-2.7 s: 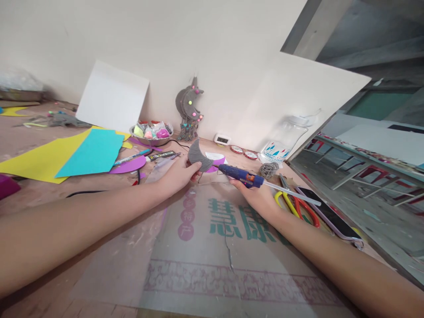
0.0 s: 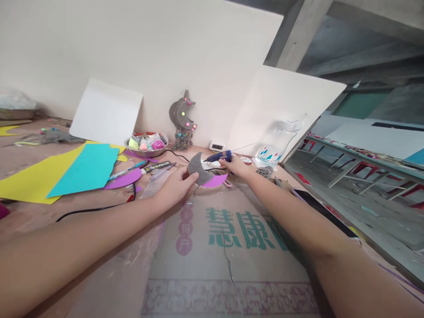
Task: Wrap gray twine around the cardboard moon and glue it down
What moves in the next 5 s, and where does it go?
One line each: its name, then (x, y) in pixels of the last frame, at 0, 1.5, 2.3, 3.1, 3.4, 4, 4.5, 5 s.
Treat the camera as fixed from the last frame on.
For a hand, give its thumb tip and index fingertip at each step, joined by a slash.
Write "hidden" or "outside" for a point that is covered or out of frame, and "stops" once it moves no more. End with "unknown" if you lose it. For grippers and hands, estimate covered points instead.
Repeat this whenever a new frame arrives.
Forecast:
purple crescent moon wrapped in gray twine: (201, 174) (201, 174) (207, 175) (216, 168) (216, 168) (213, 169) (212, 171) (227, 156)
left hand: (199, 174)/(194, 181) (200, 177)/(193, 155) (204, 178)/(197, 158) (203, 188)/(202, 195) (207, 188)/(209, 186) (209, 195)/(209, 190) (202, 193)/(205, 197) (191, 182)/(191, 188)
right hand: (219, 160)/(223, 163) (205, 203)/(205, 193) (223, 178)/(220, 191) (230, 173)/(226, 182) (230, 173)/(227, 182) (228, 175)/(224, 184) (226, 176)/(223, 183) (241, 163)/(236, 172)

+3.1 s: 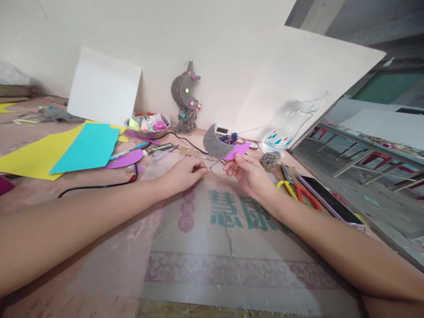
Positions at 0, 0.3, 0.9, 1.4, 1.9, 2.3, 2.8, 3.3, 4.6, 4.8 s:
purple crescent moon wrapped in gray twine: (221, 149) (222, 149) (218, 150) (217, 153) (235, 136) (228, 143) (214, 154) (208, 158) (214, 171) (215, 173)
left hand: (207, 170)/(206, 177) (211, 169)/(213, 169) (213, 176)/(213, 172) (206, 175)/(209, 179) (194, 163)/(195, 170) (193, 154)/(195, 145) (209, 158)/(204, 169) (203, 159)/(199, 169) (208, 170)/(206, 177) (210, 172)/(205, 179)
right hand: (237, 155)/(232, 164) (237, 154)/(232, 164) (234, 157)/(230, 166) (232, 158)/(228, 165) (250, 143)/(243, 154) (247, 148)/(240, 156) (228, 163)/(215, 163) (229, 162)/(227, 169) (232, 163)/(232, 165) (232, 163)/(231, 165)

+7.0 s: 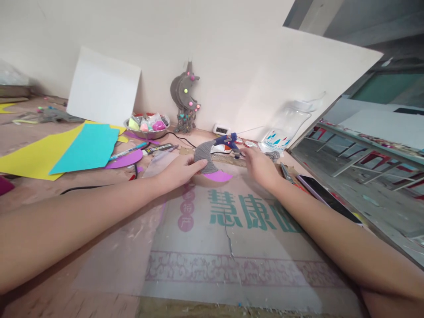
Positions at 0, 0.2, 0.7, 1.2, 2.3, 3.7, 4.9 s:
pink utility knife: (236, 150) (245, 142) hidden hidden (213, 189) (226, 165) hidden
left hand: (208, 160)/(207, 172) (207, 160)/(203, 171) (206, 160)/(199, 172) (207, 160)/(203, 171) (205, 156)/(197, 170) (209, 160)/(203, 172) (210, 161)/(205, 173)
right hand: (247, 155)/(240, 150) (249, 151)/(243, 139) (227, 178)/(219, 169) (227, 178)/(218, 170) (222, 190)/(214, 185) (232, 159)/(224, 158) (225, 169)/(224, 170)

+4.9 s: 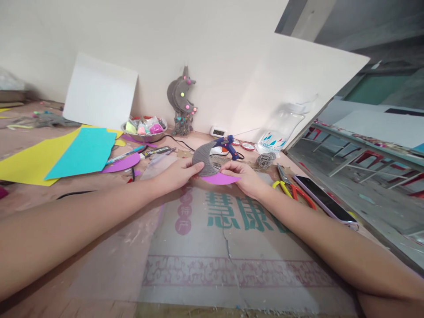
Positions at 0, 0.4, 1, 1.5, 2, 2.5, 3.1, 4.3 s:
purple crescent moon wrapped in gray twine: (206, 165) (207, 168) (203, 159) (198, 162) (203, 167) (209, 165) stops
left hand: (206, 164)/(202, 175) (207, 166)/(201, 177) (204, 159)/(194, 173) (205, 158)/(200, 162) (205, 158)/(199, 167) (209, 168)/(203, 177) (207, 166)/(198, 176) (205, 164)/(196, 176)
right hand: (222, 171)/(221, 173) (220, 171)/(222, 173) (235, 157)/(233, 163) (220, 183)/(216, 181) (219, 172)/(215, 173) (217, 173)/(216, 178) (217, 173)/(218, 181) (218, 174)/(212, 170)

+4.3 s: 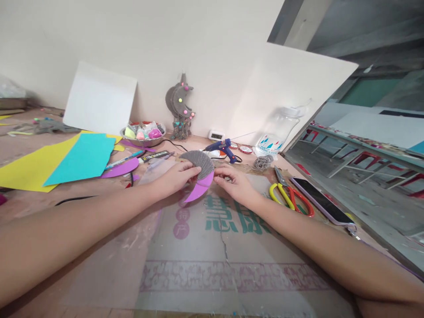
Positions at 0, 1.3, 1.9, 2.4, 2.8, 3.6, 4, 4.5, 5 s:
blue hot glue gun: (221, 146) (221, 146) (221, 146) (221, 146) (221, 146) (221, 146) (220, 145) (228, 140) (229, 152)

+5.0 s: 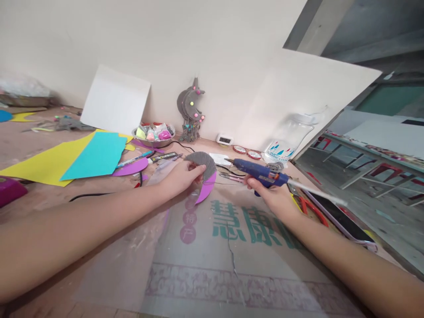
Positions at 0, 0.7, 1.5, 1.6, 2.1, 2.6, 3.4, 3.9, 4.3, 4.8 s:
blue hot glue gun: (239, 158) (241, 191) (239, 192) (239, 192) (239, 192) (239, 192) (239, 192) (239, 192) (236, 194) (234, 198)
left hand: (206, 166)/(202, 177) (206, 166)/(202, 180) (207, 167)/(202, 182) (207, 167)/(202, 182) (206, 167)/(203, 181) (207, 167)/(203, 180) (207, 167)/(203, 181) (207, 168)/(202, 178) (211, 172)/(206, 178) (211, 171)/(210, 171)

